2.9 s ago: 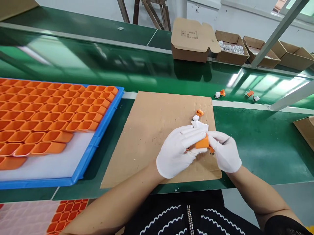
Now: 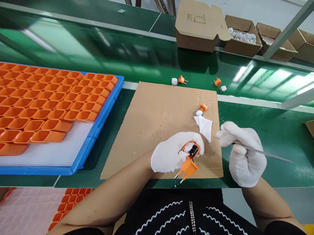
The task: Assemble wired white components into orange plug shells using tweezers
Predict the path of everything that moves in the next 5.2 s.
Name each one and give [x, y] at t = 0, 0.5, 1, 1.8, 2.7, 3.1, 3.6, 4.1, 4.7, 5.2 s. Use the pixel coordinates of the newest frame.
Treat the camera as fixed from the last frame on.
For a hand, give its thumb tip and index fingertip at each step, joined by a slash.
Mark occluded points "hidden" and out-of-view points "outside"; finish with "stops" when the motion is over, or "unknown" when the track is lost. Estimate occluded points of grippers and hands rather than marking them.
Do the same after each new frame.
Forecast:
orange plug shell with fitted wired component: [190, 157] [189, 155] [189, 156] [189, 157] [168, 159] [181, 104] [187, 77] [168, 71] [125, 62] [125, 62]
metal tweezers: [255, 151] [217, 139] [218, 141] [215, 146] [214, 128] [202, 85] [191, 78] hidden hidden [166, 82]
hollow orange plug shell: hidden hidden hidden hidden hidden hidden [86, 116] [146, 115] [161, 126] [135, 117]
wired white component with orange pronged cap: [220, 86] [220, 86] [220, 86] [220, 86] [220, 86] [220, 86] [220, 86] [220, 86] outside hidden
left hand: [195, 159]/[197, 157] [196, 158]/[196, 155] [197, 157]/[196, 156] [197, 160]/[200, 152] [194, 142]/[199, 111] [101, 122]/[101, 110] [86, 116]/[95, 119] [139, 122]/[145, 121] [159, 130]/[163, 130] [140, 119]/[140, 107]
right hand: [236, 147]/[224, 133] [216, 133]/[202, 137] [218, 132]/[205, 135] [213, 137]/[199, 141] [206, 127]/[195, 117] [203, 88]/[206, 83] [193, 77]/[196, 75] [191, 83]/[195, 80] [137, 78]/[143, 75] [145, 77]/[151, 86]

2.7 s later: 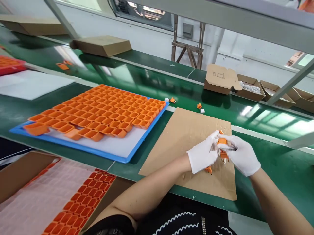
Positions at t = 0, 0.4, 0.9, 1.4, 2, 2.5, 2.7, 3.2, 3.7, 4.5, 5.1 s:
orange plug shell with fitted wired component: [223, 146] [220, 126] [217, 111] [208, 107] [194, 103] stops
metal tweezers: [231, 148] [219, 116] [211, 110] hidden hidden [199, 111] [221, 128] [226, 151] [225, 161] [220, 162] hidden
hollow orange plug shell: hidden hidden [144, 125] [182, 130] [186, 141] [174, 131] [185, 136] [208, 151] [205, 155] [204, 150] [204, 140]
wired white component with orange pronged cap: [201, 108] [201, 108] [201, 108] [201, 108] [176, 101] [191, 118] [201, 126] [215, 144] [213, 150] [215, 154] [220, 147]
left hand: [216, 155]/[220, 133] [154, 130]/[154, 123] [145, 125]/[146, 128] [177, 134]/[180, 135] [185, 144]/[187, 144] [179, 132]/[178, 124] [186, 134]/[193, 133] [221, 141]/[214, 150] [218, 142]/[208, 156] [219, 145]/[209, 153] [207, 146]/[211, 133]
right hand: [224, 146]/[217, 137] [220, 118]/[222, 115] [212, 109]/[215, 108] [211, 113]/[213, 111] [176, 105]/[179, 103] [188, 107]/[188, 112] [205, 127]/[201, 124] [212, 147]/[214, 143] [211, 151]/[211, 141] [213, 152]/[213, 141] [221, 148]/[220, 139]

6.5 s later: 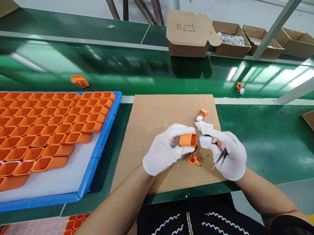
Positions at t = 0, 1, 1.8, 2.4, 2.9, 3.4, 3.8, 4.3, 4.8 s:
metal tweezers: [220, 158] [223, 159] [210, 164] [207, 163] [205, 160] [211, 158] [204, 162] [215, 162] [212, 169]
hollow orange plug shell: [188, 140] [190, 139] [191, 143] [193, 142] [195, 142] [194, 140] [194, 141] [193, 139] [195, 143]
wired white component with orange pronged cap: [208, 141] [209, 141] [203, 144] [202, 144] [203, 143] [204, 142] [202, 142] [203, 139] [201, 143]
left hand: [194, 150]/[193, 134] [190, 142]/[196, 129] [195, 149]/[196, 136] [197, 148]/[198, 136] [199, 149]/[200, 136] [197, 144]/[199, 133] [200, 146]/[199, 135] [197, 146]/[194, 131] [200, 153]/[196, 136]
right hand: [207, 142]/[207, 132] [209, 141]/[208, 132] [210, 142]/[203, 133] [216, 144]/[203, 133] [214, 144]/[205, 133] [208, 141]/[203, 132] [216, 145]/[203, 133] [198, 147]/[202, 128] [215, 144]/[203, 136]

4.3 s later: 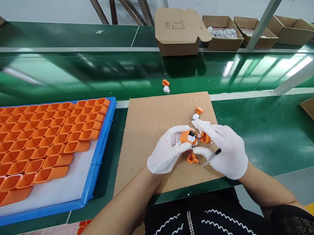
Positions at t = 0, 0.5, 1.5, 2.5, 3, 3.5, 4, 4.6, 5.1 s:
metal tweezers: [211, 158] [209, 165] hidden [218, 160] [209, 167] [212, 162] [215, 160] [206, 166] [210, 156]
hollow orange plug shell: [188, 137] [191, 141] [189, 143] [186, 141] [188, 144] [189, 139] [189, 141] [191, 142] [188, 140]
wired white component with orange pronged cap: [198, 137] [197, 140] hidden [200, 141] [199, 144] [195, 137] stops
left hand: [192, 144]/[189, 130] [196, 151]/[191, 134] [190, 151]/[192, 134] [188, 145]/[191, 133] [193, 152]/[193, 136] [195, 147]/[192, 132] [195, 151]/[192, 133] [198, 149]/[195, 136] [194, 147]/[194, 131]
right hand: [194, 145]/[196, 125] [210, 140]/[198, 133] unknown

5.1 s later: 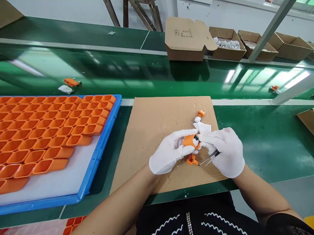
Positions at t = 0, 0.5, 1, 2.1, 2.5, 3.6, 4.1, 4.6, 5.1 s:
metal tweezers: [210, 158] [216, 151] [218, 150] [221, 159] [217, 161] [205, 174] [214, 165] [213, 157] [231, 141]
hollow orange plug shell: [190, 141] [190, 144] [190, 144] [188, 141] [189, 143] [192, 144] [193, 144] [191, 148] [188, 140]
wired white component with orange pronged cap: [197, 140] [201, 136] [204, 137] [203, 144] [200, 143] [200, 146] [201, 143] [200, 145] [197, 138]
left hand: [195, 148]/[196, 133] [192, 152]/[198, 138] [190, 151]/[197, 143] [188, 144]/[194, 134] [190, 147]/[196, 135] [198, 147]/[198, 138] [195, 147]/[197, 138] [195, 156]/[198, 141] [192, 142]/[195, 136]
right hand: [205, 139]/[198, 139] [208, 135]/[208, 139] [206, 138]/[202, 130] [206, 145]/[202, 133] [203, 145]/[199, 135] [211, 148]/[198, 137] [203, 146]/[195, 131] [201, 149]/[194, 130] [208, 147]/[203, 123]

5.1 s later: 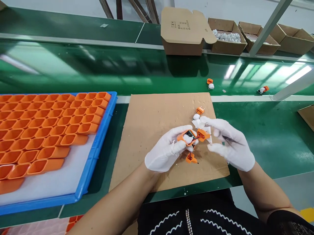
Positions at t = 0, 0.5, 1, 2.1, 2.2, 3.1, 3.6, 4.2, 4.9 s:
metal tweezers: [231, 140] [211, 171] [215, 153] [234, 130] [215, 128] [199, 134] [198, 136] [198, 137] [199, 139]
wired white component with orange pronged cap: [195, 136] [193, 141] hidden [197, 138] [196, 138] [195, 140] [197, 145] [196, 147] [196, 148]
left hand: [190, 140]/[193, 133] [191, 150]/[191, 133] [194, 151]/[192, 128] [190, 149]/[192, 128] [186, 142]/[193, 129] [190, 137]/[195, 134] [190, 138]/[200, 139] stops
right hand: [207, 146]/[201, 120] [200, 143]/[192, 135] [196, 143]/[192, 137] [222, 133]/[212, 125] [213, 131]/[213, 126] [205, 134]/[199, 131] [206, 137]/[196, 132] [207, 138]/[195, 134] [209, 139]/[197, 133]

